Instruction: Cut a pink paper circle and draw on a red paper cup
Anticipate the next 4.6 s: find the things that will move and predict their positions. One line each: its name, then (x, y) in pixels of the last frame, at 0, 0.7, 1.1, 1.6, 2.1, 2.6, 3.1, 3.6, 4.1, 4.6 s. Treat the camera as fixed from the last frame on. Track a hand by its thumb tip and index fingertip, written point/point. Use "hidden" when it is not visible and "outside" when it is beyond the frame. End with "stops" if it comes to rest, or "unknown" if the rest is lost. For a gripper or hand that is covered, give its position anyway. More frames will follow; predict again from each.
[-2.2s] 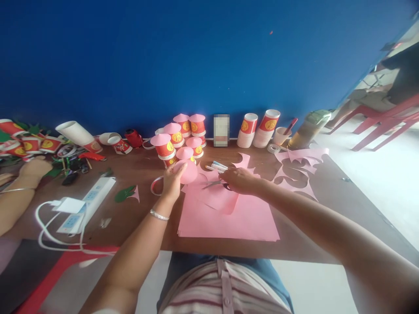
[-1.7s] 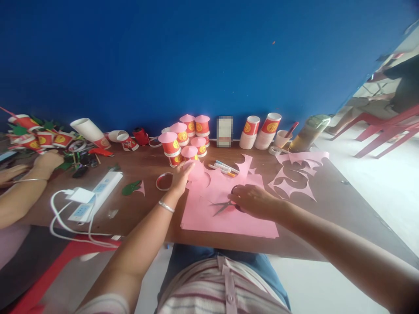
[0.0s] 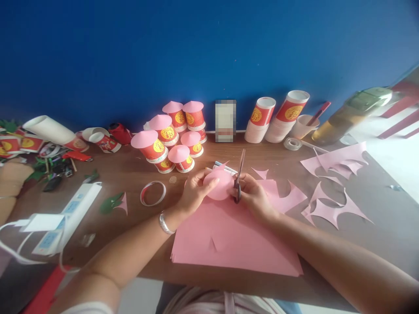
pink paper circle: (219, 184) (209, 184) (208, 176) (220, 188) (219, 187) (219, 192) (218, 183) (218, 191) stops
black-handled scissors: (239, 180) (230, 188) (233, 182) (237, 180) stops
left hand: (219, 179)/(216, 181) (210, 175)/(207, 179) (210, 177)/(208, 178) (218, 196)/(223, 201) (211, 174)/(212, 172) (218, 192)/(215, 189) (216, 180)/(214, 182) (215, 181)/(212, 189) (218, 191)/(223, 187) (219, 195)/(225, 189)
right hand: (229, 189)/(233, 181) (226, 196)/(223, 193) (231, 188)/(225, 185) (231, 192)/(234, 185) (228, 192)/(233, 181) stops

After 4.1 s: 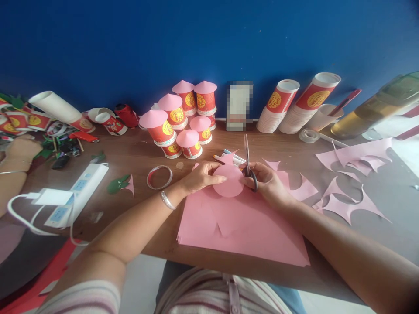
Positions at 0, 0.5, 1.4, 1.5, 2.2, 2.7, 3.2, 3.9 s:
pink paper circle: (228, 181) (229, 180) (196, 162) (197, 164) (194, 171) (192, 172) (192, 172) (198, 157)
black-handled scissors: (248, 167) (249, 166) (243, 180) (244, 180) (241, 186) (240, 185) (240, 185) (240, 180)
left hand: (228, 178)/(233, 174) (229, 181)/(235, 177) (215, 159)/(212, 161) (215, 161)/(213, 162) (212, 168)/(213, 164) (211, 168)/(211, 165) (211, 167)/(213, 164) (213, 152)/(208, 157)
right hand: (239, 181)/(240, 169) (240, 180)/(241, 169) (236, 189)/(232, 182) (237, 189)/(232, 183) (236, 194)/(227, 191) (237, 194)/(231, 196) (238, 193)/(230, 195) (241, 184)/(239, 177)

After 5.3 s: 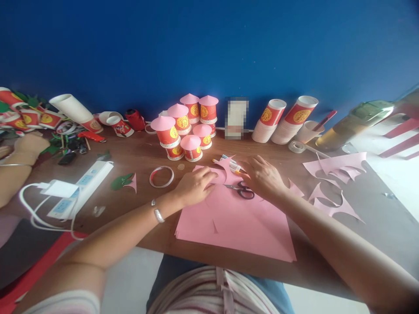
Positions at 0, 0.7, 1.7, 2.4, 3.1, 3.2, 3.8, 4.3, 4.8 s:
pink paper circle: (217, 176) (217, 194) stops
small translucent glue cap: hidden hidden (223, 168) (220, 163) (218, 164) (219, 161) (216, 154) stops
left hand: (215, 185)/(216, 178) (215, 185)/(218, 178) (227, 169)/(226, 159) (223, 166)/(222, 161) (222, 173)/(223, 159) (225, 175)/(226, 158) (226, 171)/(227, 166) stops
right hand: (242, 171)/(237, 164) (244, 160)/(241, 153) (235, 163)/(233, 159) (240, 159)/(239, 159) (243, 158)/(241, 159) (241, 159)/(239, 160) (238, 161)/(240, 177) (237, 162)/(240, 176) (236, 164)/(233, 167)

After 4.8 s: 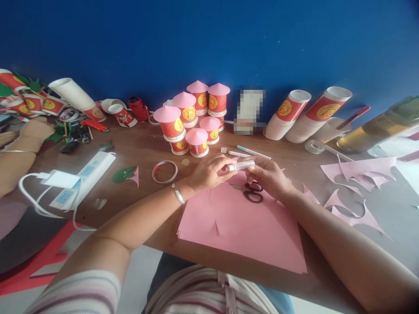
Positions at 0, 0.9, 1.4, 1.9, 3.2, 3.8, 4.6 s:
black-handled scissors: (249, 192) (249, 192) (239, 185) hidden (276, 179) stops
white glue stick: (242, 166) (248, 193) hidden hidden (230, 191) (228, 191) (231, 185)
left hand: (237, 172)/(235, 165) (217, 203)/(214, 202) (217, 200)/(218, 199) (217, 207)/(218, 201) (216, 203)/(212, 202) stops
right hand: (247, 164)/(243, 166) (256, 183)/(248, 190) (250, 186)/(249, 192) unknown

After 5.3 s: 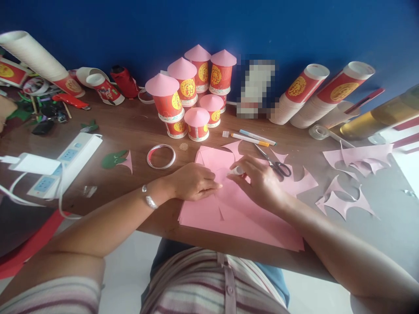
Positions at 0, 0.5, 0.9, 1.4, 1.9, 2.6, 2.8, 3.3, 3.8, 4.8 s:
pink paper circle: (225, 183) (227, 183) (240, 179) stops
white glue stick: (236, 171) (236, 166) (260, 149) (257, 154) (248, 154) (245, 155) (247, 150) (263, 138) (255, 140) (250, 148)
small translucent glue cap: (226, 133) (226, 133) (226, 133) (226, 133) (226, 133) (226, 133) (226, 133) (227, 131) (235, 138) (237, 146)
left hand: (218, 189)/(217, 188) (218, 189)/(217, 189) (218, 188)/(218, 187) (233, 171)/(231, 143) (239, 157)/(235, 154) (236, 158)/(232, 156) (236, 160)/(232, 149) (220, 137)/(224, 137) (236, 140)/(235, 137) (233, 147)/(231, 146)
right hand: (231, 172)/(234, 173) (232, 168)/(234, 170) (264, 142)/(258, 152) (263, 147)/(251, 153) (257, 149)/(246, 150) (254, 153)/(248, 153) (259, 148)/(254, 148) (268, 137)/(267, 138) (263, 141)/(261, 140) (260, 147)/(254, 145)

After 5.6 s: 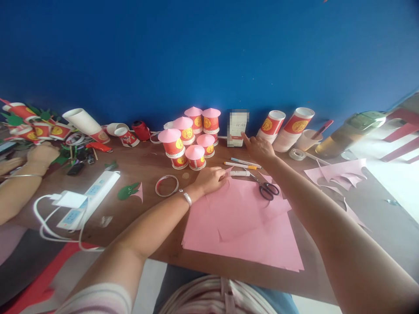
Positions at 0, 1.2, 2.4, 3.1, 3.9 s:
pink paper circle: (229, 194) (229, 193) (228, 183) (229, 192) (224, 183)
left hand: (228, 176)/(220, 182) (216, 203)/(220, 192) (222, 179)/(218, 179) (227, 190)/(225, 191) (219, 176)/(212, 179)
right hand: (251, 145)/(243, 134) (234, 199)/(236, 191) (235, 185)/(236, 186) (235, 187)/(243, 193) (238, 185)/(238, 187)

